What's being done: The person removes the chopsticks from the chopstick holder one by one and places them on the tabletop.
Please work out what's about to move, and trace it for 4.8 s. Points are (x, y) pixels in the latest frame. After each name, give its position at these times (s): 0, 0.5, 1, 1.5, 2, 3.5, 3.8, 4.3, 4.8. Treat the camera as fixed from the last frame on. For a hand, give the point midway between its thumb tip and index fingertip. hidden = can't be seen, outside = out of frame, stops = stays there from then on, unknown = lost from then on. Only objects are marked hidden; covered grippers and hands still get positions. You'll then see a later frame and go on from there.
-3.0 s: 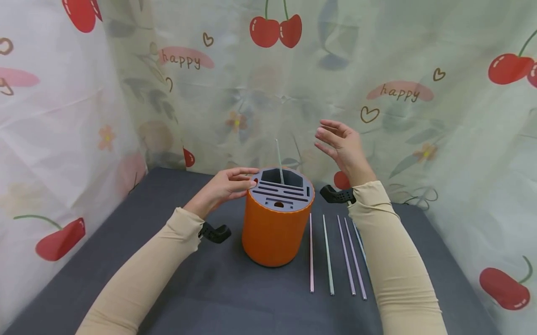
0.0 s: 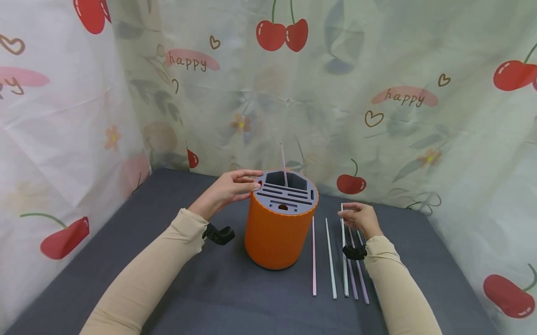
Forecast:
pale green chopstick: (344, 251) (341, 261) stops
pink chopstick: (284, 165) (284, 165) (284, 165) (284, 165) (284, 165) (284, 165) (288, 166) (344, 133) (352, 199)
right hand: (338, 206) (332, 222) (331, 223) (332, 222) (345, 159) (282, 159) (287, 152) (361, 103) (357, 160)

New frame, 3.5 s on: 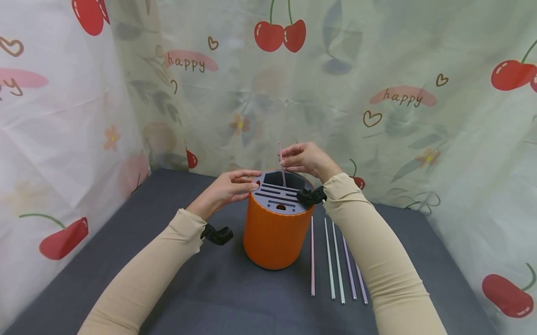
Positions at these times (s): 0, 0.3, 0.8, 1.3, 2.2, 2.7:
pink chopstick: (282, 166) (286, 166) (341, 133) (350, 199) (323, 256) (322, 256)
right hand: (280, 159) (285, 152) (358, 103) (355, 160) (319, 220) (318, 221)

